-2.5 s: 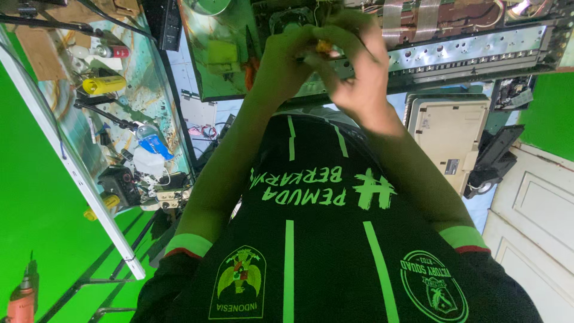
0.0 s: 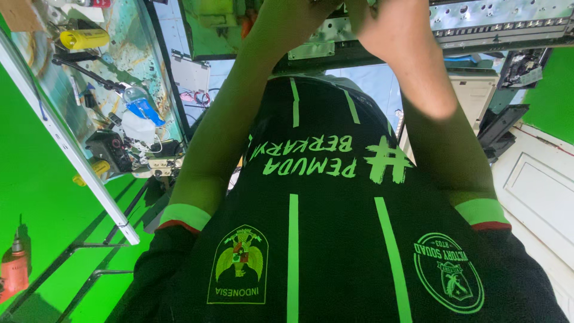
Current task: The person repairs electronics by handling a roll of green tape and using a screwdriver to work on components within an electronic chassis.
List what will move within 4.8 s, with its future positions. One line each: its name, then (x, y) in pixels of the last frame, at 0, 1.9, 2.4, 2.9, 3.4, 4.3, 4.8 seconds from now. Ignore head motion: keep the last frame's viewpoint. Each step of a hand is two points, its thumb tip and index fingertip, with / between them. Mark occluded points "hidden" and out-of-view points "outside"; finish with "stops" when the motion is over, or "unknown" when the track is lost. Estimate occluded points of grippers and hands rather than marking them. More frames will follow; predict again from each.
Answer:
orange and black screwdriver: hidden (290, 55) (338, 28) outside (436, 61) (551, 149) outside

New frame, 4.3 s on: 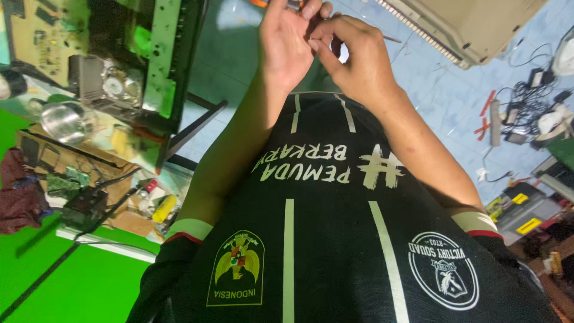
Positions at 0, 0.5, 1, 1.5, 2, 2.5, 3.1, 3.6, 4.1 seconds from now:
orange and black screwdriver: (294, 6) outside outside outside outside outside outside (81, 54) (58, 63)
left hand: outside/(300, 2) outside outside outside outside outside (52, 15)/outside (143, 122)/(138, 118) (105, 141)/(102, 137)
right hand: (315, 45)/(318, 37) outside outside outside outside outside outside (127, 109)/(129, 107) (110, 115)/(110, 116)

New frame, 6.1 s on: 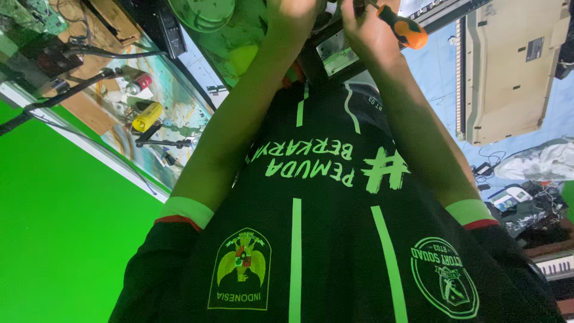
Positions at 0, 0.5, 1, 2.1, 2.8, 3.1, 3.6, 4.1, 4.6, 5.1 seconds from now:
orange and black screwdriver: (396, 23) hidden hidden outside outside outside outside outside outside outside

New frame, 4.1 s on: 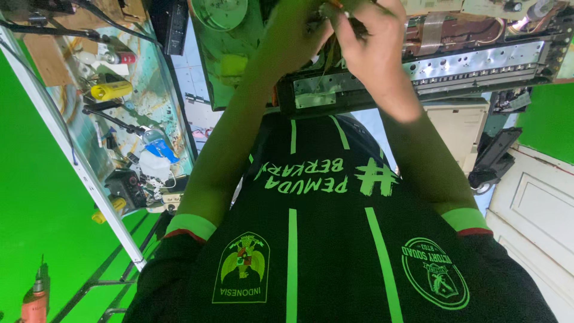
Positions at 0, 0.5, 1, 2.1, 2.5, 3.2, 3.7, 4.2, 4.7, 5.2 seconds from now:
orange and black screwdriver: (335, 4) (356, 5) outside (358, 8) (357, 7) outside outside outside outside (355, 0)
left hand: (331, 18)/(330, 8) (351, 24)/outside (350, 18)/outside (345, 19)/outside (347, 16)/outside (348, 7)/outside (354, 9)/outside (355, 8)/outside (347, 12)/outside (346, 13)/outside
right hand: (337, 15)/(338, 6) (347, 9)/outside (359, 3)/outside (357, 12)/outside (359, 9)/outside outside outside (341, 8)/outside outside (350, 15)/outside

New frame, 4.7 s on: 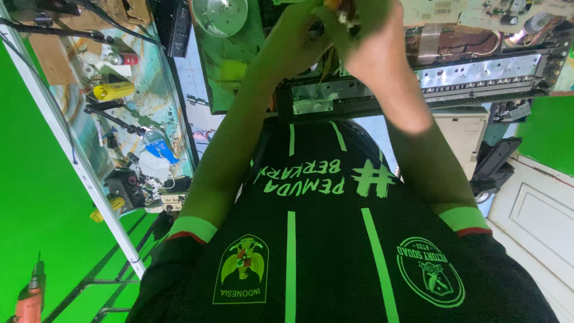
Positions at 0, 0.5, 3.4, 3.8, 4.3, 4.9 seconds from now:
orange and black screwdriver: (333, 4) (337, 20) (356, 35) (353, 36) (345, 26) hidden
left hand: (332, 28)/(334, 10) (331, 29)/(335, 13) (372, 35)/(362, 37) (366, 37)/(354, 40) (356, 29)/(353, 31) (343, 1)/(352, 4)
right hand: (331, 17)/outside (331, 34)/(334, 18) unknown

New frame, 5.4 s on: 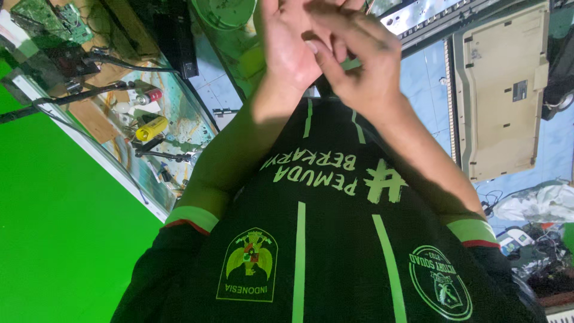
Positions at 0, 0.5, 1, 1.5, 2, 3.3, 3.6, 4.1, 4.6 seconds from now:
orange and black screwdriver: hidden hidden (393, 53) (454, 112) (543, 27) outside outside outside (327, 81)
right hand: (314, 45)/(317, 18) (337, 49)/(343, 34) (389, 110)/(397, 108) (456, 146)/(461, 146) (544, 61)/(553, 59) outside outside outside outside

